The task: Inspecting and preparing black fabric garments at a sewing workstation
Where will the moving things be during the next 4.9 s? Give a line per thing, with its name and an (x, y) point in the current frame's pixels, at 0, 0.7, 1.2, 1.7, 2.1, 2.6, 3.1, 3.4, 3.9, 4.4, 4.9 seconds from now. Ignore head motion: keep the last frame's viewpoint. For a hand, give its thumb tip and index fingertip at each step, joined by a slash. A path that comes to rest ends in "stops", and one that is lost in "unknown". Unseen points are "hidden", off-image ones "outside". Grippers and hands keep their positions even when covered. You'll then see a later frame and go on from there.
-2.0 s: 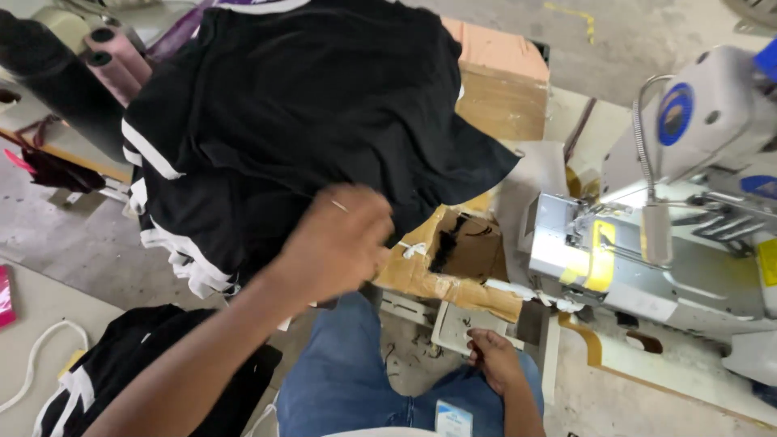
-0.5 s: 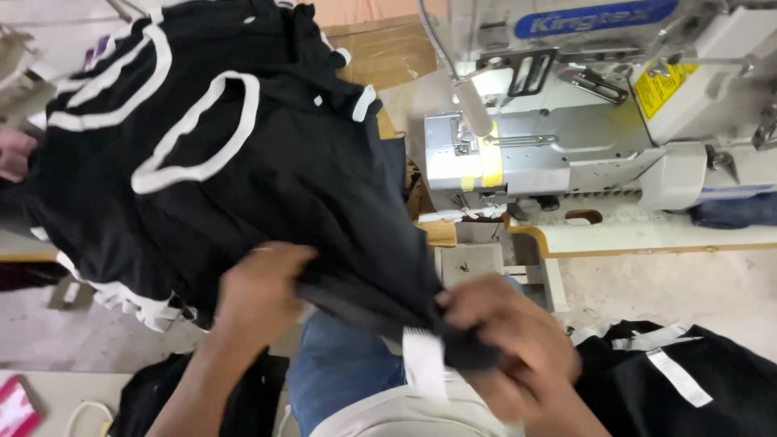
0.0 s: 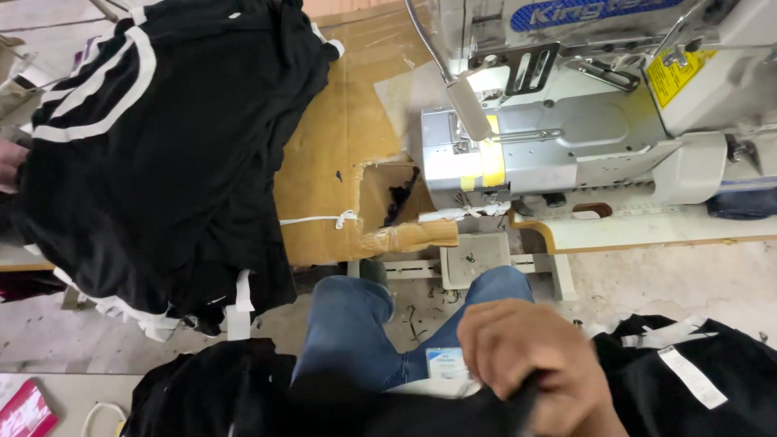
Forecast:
black T-shirt with white trim: (364, 415) (290, 222) (284, 212) (262, 214) (260, 211) (272, 213) (235, 205) (228, 189) (219, 197) (222, 209) (228, 212)
right hand: (525, 403)/(508, 391) (493, 232)/(510, 236) (481, 222)/(502, 225) (495, 221)/(469, 226) (453, 240)/(458, 219) (439, 249)/(448, 240) (490, 207)/(486, 212) (490, 202)/(486, 205) (463, 224)/(466, 230) (445, 248)/(444, 244) (443, 238)/(441, 236)

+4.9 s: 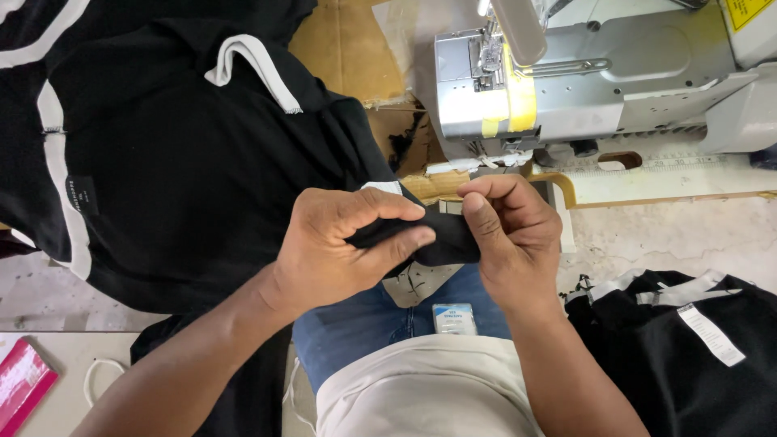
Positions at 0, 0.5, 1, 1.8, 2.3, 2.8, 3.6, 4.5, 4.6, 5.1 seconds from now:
black T-shirt with white trim: (206, 170) (197, 174) (200, 181) (205, 186) (208, 185) (203, 189) (249, 149) (262, 146) (258, 151) (266, 161)
left hand: (428, 232)/(418, 212) (381, 220)/(382, 203) (413, 262)/(398, 221) (423, 242)/(380, 237) (398, 225)/(387, 199) (397, 239)/(401, 221) (456, 85)/(443, 96) (482, 18)/(469, 16) (484, 17)/(472, 13) (485, 4)/(475, 2)
right hand: (470, 198)/(465, 196) (475, 201)/(474, 196) (474, 207)/(474, 201) (469, 212)/(470, 205) (478, 198)/(481, 195) (454, 248)/(466, 225) (485, 190)/(506, 215) (504, 142)/(495, 160) (505, 142)/(495, 159) (493, 155)/(489, 176)

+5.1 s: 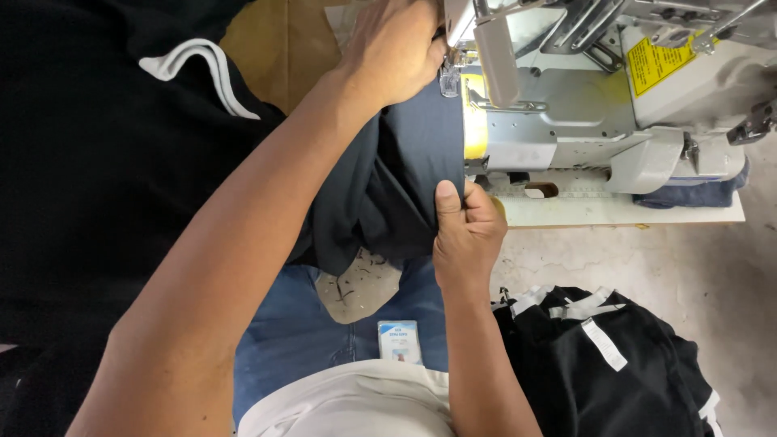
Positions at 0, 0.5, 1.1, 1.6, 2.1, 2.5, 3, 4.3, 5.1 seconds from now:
black T-shirt with white trim: (194, 164) (192, 168) (226, 192) (241, 200) (249, 211) (238, 218) (241, 215) (271, 198) (274, 172)
right hand: (445, 182)/(438, 201) (435, 179)/(433, 180) (408, 297)/(408, 284) (416, 296)/(415, 289) (433, 284)/(434, 261) (450, 277)/(453, 282) (439, 215)/(416, 204) (436, 169)/(444, 166) (438, 172)/(443, 167)

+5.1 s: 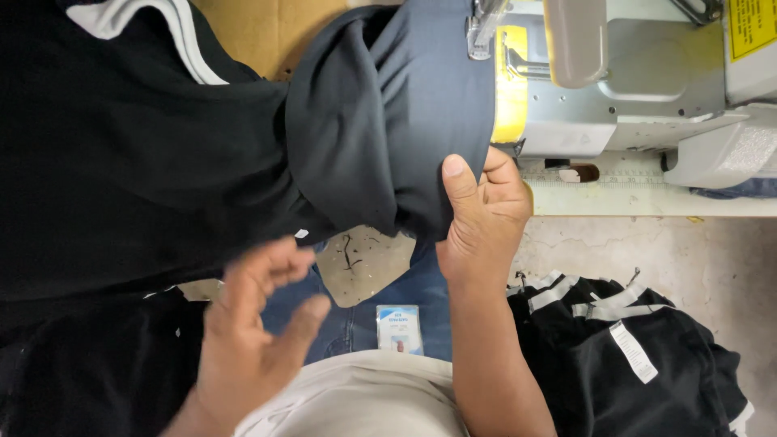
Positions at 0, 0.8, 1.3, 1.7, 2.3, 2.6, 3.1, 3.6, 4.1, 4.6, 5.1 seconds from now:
black T-shirt with white trim: (249, 158) (270, 144) (244, 197) (236, 192) (251, 181) (253, 183) (256, 151) (256, 189) (275, 179) (284, 179) (289, 168)

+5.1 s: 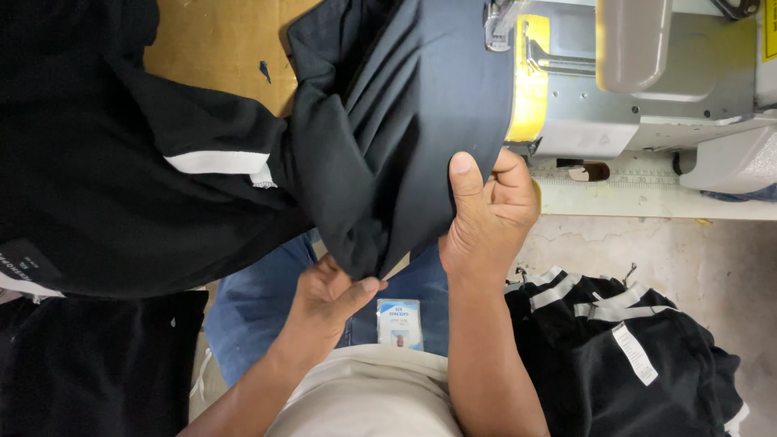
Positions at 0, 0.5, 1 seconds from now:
black T-shirt with white trim: (291, 158) (297, 150) (237, 148)
left hand: (377, 282)/(381, 252) (411, 281)/(404, 248) (386, 124)/(363, 63)

